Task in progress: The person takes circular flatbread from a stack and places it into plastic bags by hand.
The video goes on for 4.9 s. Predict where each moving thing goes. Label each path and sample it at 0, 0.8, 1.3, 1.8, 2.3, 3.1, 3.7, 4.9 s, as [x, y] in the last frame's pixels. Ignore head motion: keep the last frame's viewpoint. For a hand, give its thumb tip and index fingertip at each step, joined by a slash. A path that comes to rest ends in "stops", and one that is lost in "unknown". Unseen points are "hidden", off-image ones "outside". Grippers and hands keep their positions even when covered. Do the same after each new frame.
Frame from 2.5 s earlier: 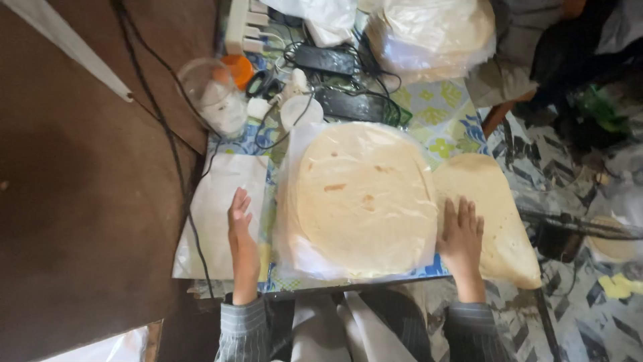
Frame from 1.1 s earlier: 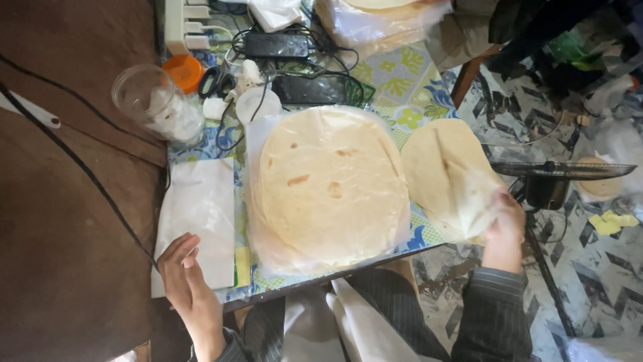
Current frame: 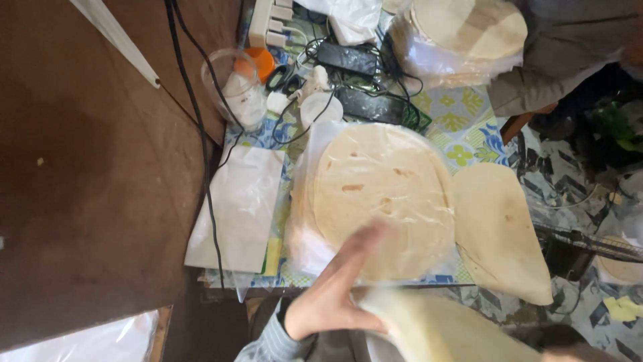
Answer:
round flatbread with brown spots: [452, 332] [446, 290] [378, 217] stops
clear plastic sheet: [239, 209] [239, 209] [239, 209] [239, 209] [267, 197] [371, 174] [368, 198] [374, 209]
left hand: [387, 332]/[384, 251] [353, 258]/[363, 240] [317, 193]/[312, 192] [265, 214]/[257, 209] [266, 224]/[264, 220] [316, 164]/[311, 173] [339, 197]/[285, 152] [312, 225]/[291, 182]
right hand: [629, 305]/[621, 301] [543, 239]/[530, 232] [434, 202]/[445, 170] [437, 204]/[456, 179] [415, 205]/[412, 196] [446, 201]/[442, 192] [451, 226]/[448, 202] [452, 245]/[449, 229]

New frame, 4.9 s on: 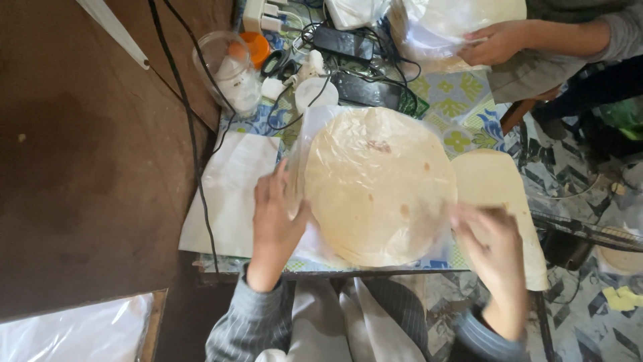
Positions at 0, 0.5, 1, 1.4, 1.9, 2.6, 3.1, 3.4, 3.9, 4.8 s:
plain round flatbread: [497, 201] [497, 201] [497, 201] [497, 201] [497, 201] [497, 201] [509, 217] [501, 220] [495, 222] [502, 214]
left hand: [310, 202]/[288, 158] [349, 182]/[297, 145] [261, 185]/[271, 171] [263, 188]/[279, 175] [265, 188]/[278, 176] [257, 187]/[271, 177] [261, 187]/[276, 179] [262, 189]/[277, 180] [261, 189]/[275, 179] [258, 228]/[256, 215]
right hand: [451, 222]/[448, 207] [423, 177]/[442, 162] [456, 221]/[464, 199] [453, 205]/[461, 182] [459, 203]/[459, 198] [447, 212]/[465, 190] [468, 199]/[467, 200] [504, 206]/[496, 207] [494, 202]/[490, 207] [475, 193]/[488, 197]

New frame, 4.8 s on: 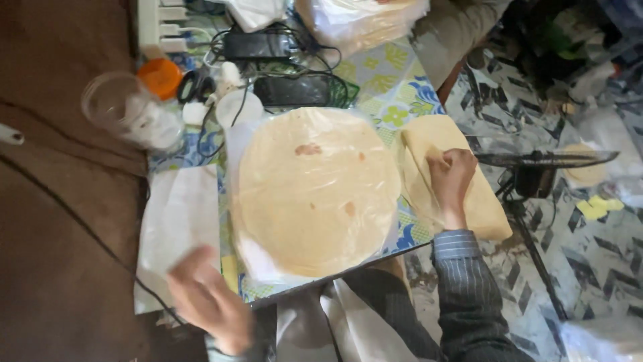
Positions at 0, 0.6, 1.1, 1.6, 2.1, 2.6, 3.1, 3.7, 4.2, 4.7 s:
plain round flatbread: [450, 178] [440, 176] [591, 205] [453, 321] [313, 198] [311, 187] [307, 189] [312, 200] stops
clear plastic sheet: [179, 231] [179, 231] [179, 231] [179, 231] [179, 231] [179, 231] [179, 231] [184, 230] [183, 225] [224, 242]
left hand: [202, 267]/[200, 252] [411, 228]/[407, 194] [431, 239]/[423, 202] [341, 299]/[346, 291] [250, 191]/[246, 187] [249, 175]/[226, 168] [192, 236]/[150, 236] [213, 262]/[177, 251] [217, 258]/[202, 261] [201, 257]/[194, 245]
right hand: [425, 159]/[438, 159] [477, 159]/[474, 161] [574, 174]/[570, 162] unknown

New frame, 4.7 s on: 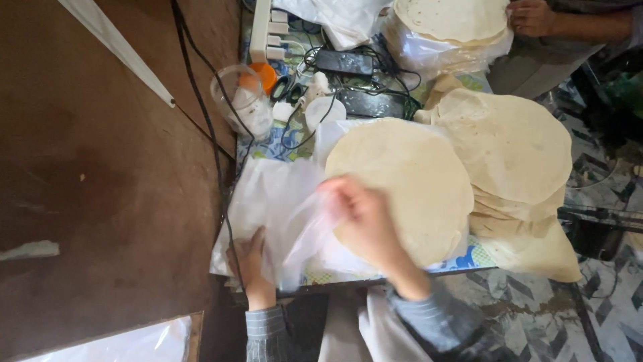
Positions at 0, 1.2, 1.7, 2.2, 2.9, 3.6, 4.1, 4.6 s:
clear plastic sheet: [304, 226] [406, 176] [387, 191] [387, 194] [388, 194] [389, 198] stops
left hand: [269, 244]/[264, 233] [350, 159]/[341, 165] [322, 186]/[320, 200] [344, 227]/[340, 219] [381, 183]/[366, 155] [397, 183]/[358, 141] [365, 161]/[354, 145] [383, 166]/[355, 134]
right hand: [333, 199]/[323, 193] [470, 158]/[469, 156] [450, 189]/[464, 161] [445, 228]/[446, 204] [405, 161]/[412, 141] [395, 164]/[425, 135] [439, 161]/[445, 144] [459, 187]/[455, 167]

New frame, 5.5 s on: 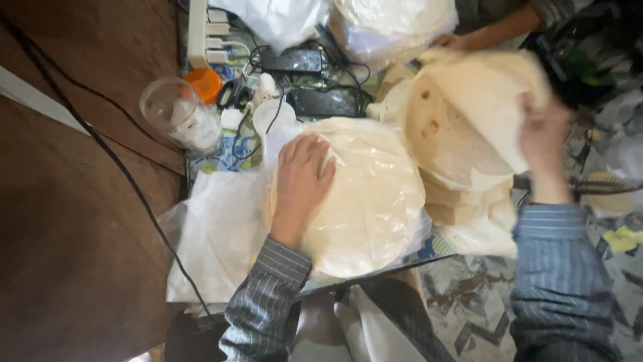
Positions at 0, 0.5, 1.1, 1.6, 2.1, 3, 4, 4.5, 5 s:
round flatbread with small speckles: [492, 106] [489, 126] [484, 155] [478, 150] [478, 150] hidden hidden hidden hidden
round flatbread with brown patch: hidden hidden hidden hidden hidden [506, 106] [581, 107] [428, 233] [347, 193]
left hand: [331, 160]/[326, 144] [337, 162]/[322, 135] [328, 155]/[321, 148] [329, 157]/[319, 139] [329, 155]/[302, 131] [326, 174]/[319, 164] [335, 193]/[316, 164] [351, 240]/[318, 169] [292, 183]/[291, 177]

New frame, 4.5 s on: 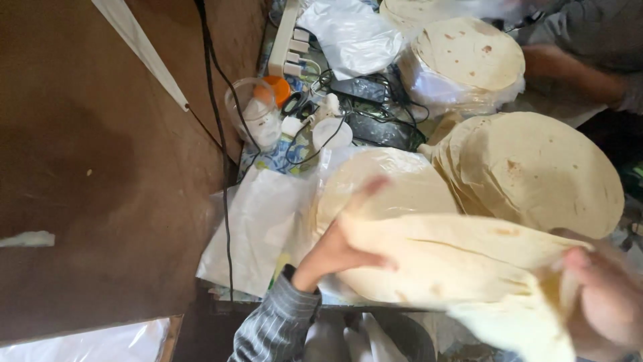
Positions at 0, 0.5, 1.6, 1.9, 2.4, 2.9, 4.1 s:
round flatbread with brown patch: [467, 266] [382, 218] [381, 223] [376, 224] [463, 312] [607, 245] [542, 208]
round flatbread with small dots: hidden hidden hidden hidden [392, 209] [394, 227] [396, 226]
left hand: [388, 258]/[370, 187] [334, 196]/[333, 190] [326, 173]/[326, 184] [355, 148]/[340, 161] [353, 153]/[343, 162] [346, 163]/[330, 165] [335, 192]/[334, 187]
right hand: [604, 227]/[543, 234] [439, 209]/[443, 184] [393, 163]/[399, 160] [394, 168]/[394, 163] [501, 319]/[490, 314] [610, 217]/[596, 206] [448, 220]/[444, 194]

